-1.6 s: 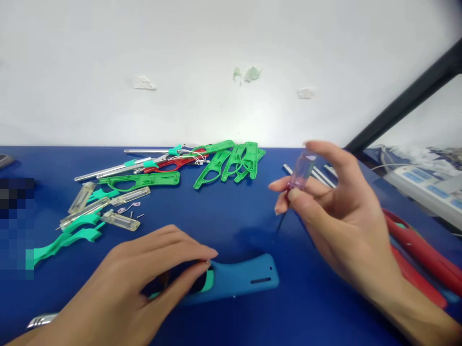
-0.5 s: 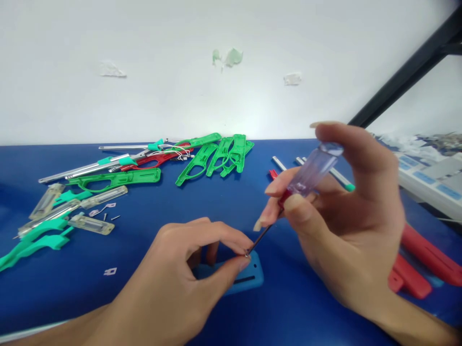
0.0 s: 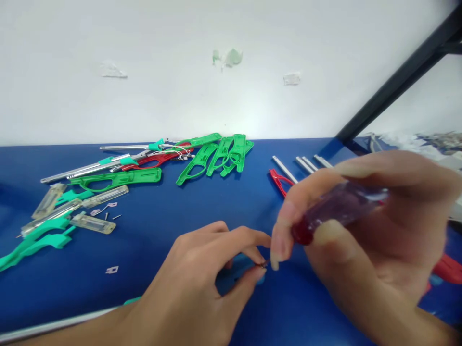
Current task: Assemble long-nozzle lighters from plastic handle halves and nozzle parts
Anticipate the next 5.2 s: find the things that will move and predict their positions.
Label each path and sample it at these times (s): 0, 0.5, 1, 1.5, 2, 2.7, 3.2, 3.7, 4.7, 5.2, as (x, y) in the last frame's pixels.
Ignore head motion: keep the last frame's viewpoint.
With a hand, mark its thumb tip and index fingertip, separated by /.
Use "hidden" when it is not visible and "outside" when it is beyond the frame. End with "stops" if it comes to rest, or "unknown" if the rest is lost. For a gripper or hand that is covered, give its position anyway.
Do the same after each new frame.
purple-handled screwdriver: hidden (294, 216) (292, 212) (284, 223) (292, 243) hidden hidden hidden hidden hidden
blue long-nozzle lighter: (224, 281) (139, 293) (143, 285) (145, 279) (146, 274) (148, 272) stops
left hand: (249, 258)/(271, 266) (249, 247)/(256, 265) (251, 244)/(257, 262) (254, 249)/(254, 271) (252, 249)/(256, 278) (263, 261)/(268, 268) (260, 262)/(276, 273) (260, 261)/(272, 272) (265, 270)/(270, 275) (259, 255)/(274, 280)

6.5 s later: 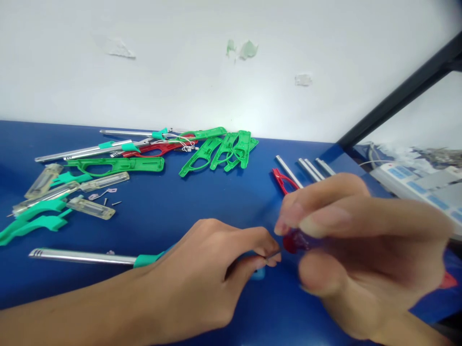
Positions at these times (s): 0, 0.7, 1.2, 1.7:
purple-handled screwdriver: (297, 240) (306, 242) (294, 256) (303, 249)
left hand: (262, 252)/(273, 274) (260, 257)/(278, 270) (258, 259)/(275, 272) (244, 265)/(269, 280)

